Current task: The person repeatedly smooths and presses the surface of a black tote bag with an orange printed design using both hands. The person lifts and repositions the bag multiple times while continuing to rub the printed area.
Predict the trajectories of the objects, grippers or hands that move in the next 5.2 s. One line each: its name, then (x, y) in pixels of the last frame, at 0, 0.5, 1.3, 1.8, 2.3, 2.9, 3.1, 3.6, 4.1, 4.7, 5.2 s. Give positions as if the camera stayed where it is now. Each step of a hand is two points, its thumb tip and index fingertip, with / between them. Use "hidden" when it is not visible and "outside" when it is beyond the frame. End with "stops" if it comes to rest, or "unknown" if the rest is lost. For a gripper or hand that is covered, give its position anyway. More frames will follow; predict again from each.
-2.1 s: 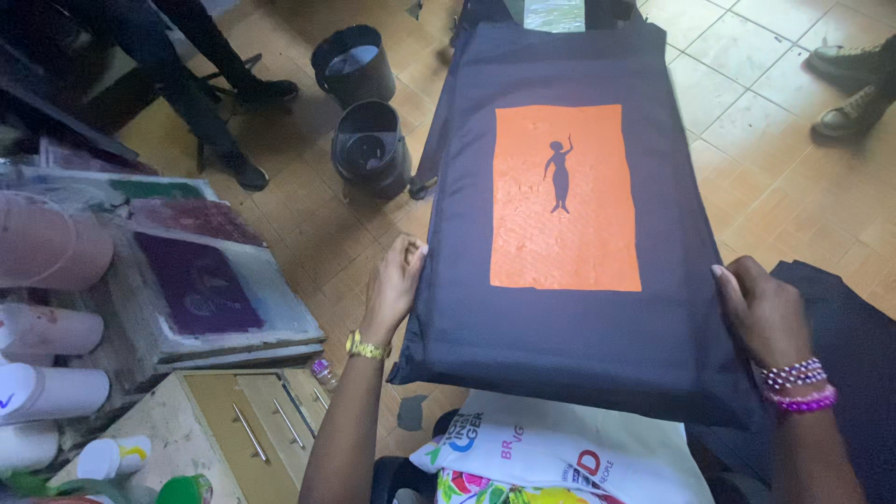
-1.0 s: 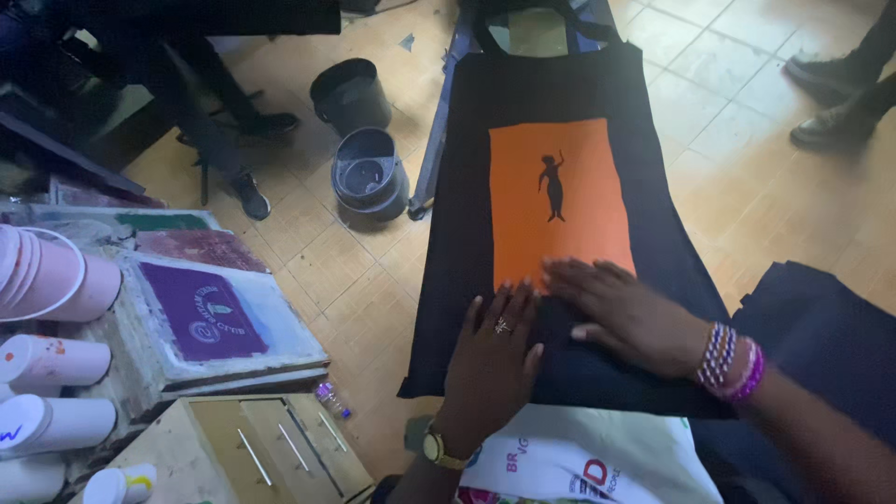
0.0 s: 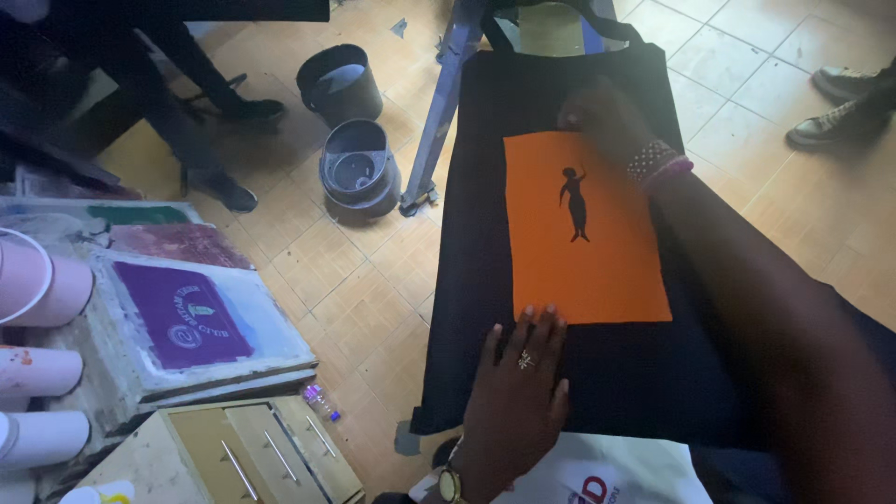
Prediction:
left hand: (566, 382)/(562, 318) (560, 382)/(558, 319) (560, 384)/(558, 322) (558, 383)/(555, 320) (556, 380)/(555, 317) (561, 377)/(537, 314) (563, 379)/(542, 318) (558, 379)/(537, 319) (554, 380)/(547, 333) (557, 378)/(547, 329) (576, 360)/(556, 303)
right hand: (575, 119)/(568, 121) (560, 119)/(567, 125) (566, 127)/(572, 114) (560, 125)/(570, 120) (620, 149)/(607, 147) (599, 327)/(603, 318) (609, 317)/(606, 307) (607, 388)/(601, 313) (603, 388)/(609, 322) (728, 365)/(657, 349) (639, 346)/(627, 302)

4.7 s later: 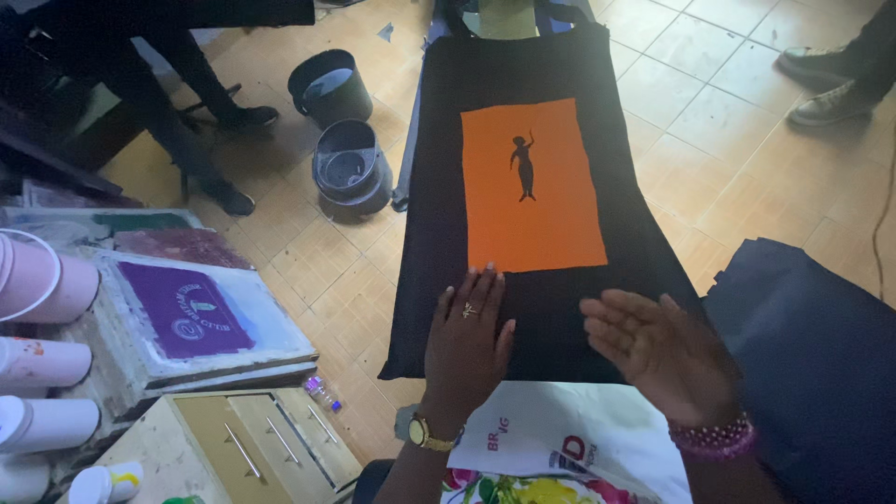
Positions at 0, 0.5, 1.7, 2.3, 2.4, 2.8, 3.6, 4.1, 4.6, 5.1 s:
black tote bag with orange print: (531, 200) (529, 200) (519, 201) (525, 202) (525, 204) (526, 202) (529, 203) (525, 199) (516, 203) (354, 205)
left hand: (514, 320)/(503, 278) (529, 302)/(512, 255) (454, 311)/(557, 306) (541, 311)/(504, 263) (543, 317)/(513, 266) (541, 307)/(513, 269) (455, 302)/(497, 273) (530, 292)/(499, 251) (515, 303)/(504, 277) (470, 309)/(467, 276)
right hand: (664, 298)/(605, 292) (578, 281)/(574, 250) (619, 269)/(579, 266) (533, 302)/(541, 266) (534, 300)/(546, 259) (537, 298)/(564, 253) (635, 268)/(608, 264) (541, 292)/(554, 255) (539, 300)/(535, 285) (587, 311)/(560, 325)

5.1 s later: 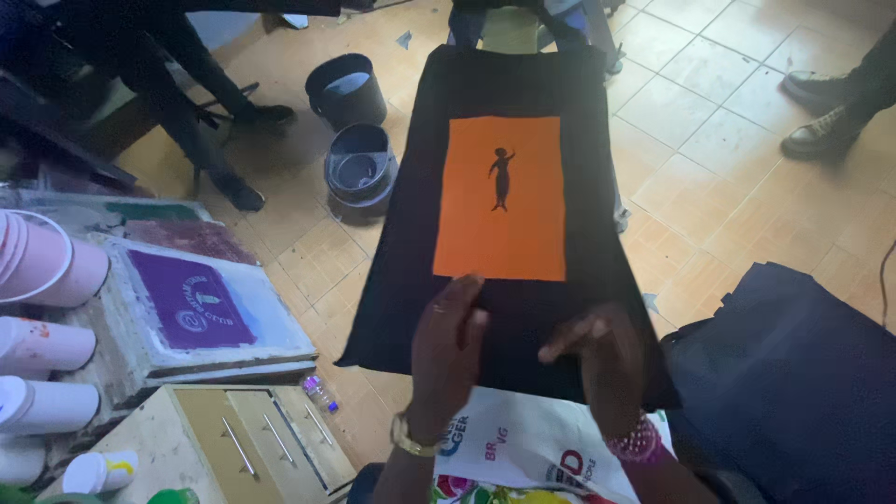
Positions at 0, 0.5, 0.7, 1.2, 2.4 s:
left hand: (479, 314)/(478, 281) (567, 404)/(570, 362) (576, 406)/(582, 374) (630, 441)/(645, 430) (617, 428)/(632, 416)
right hand: (598, 322)/(570, 335) (599, 383)/(594, 370) (623, 390)/(616, 379) (714, 394)/(689, 397) (865, 336)/(849, 326)

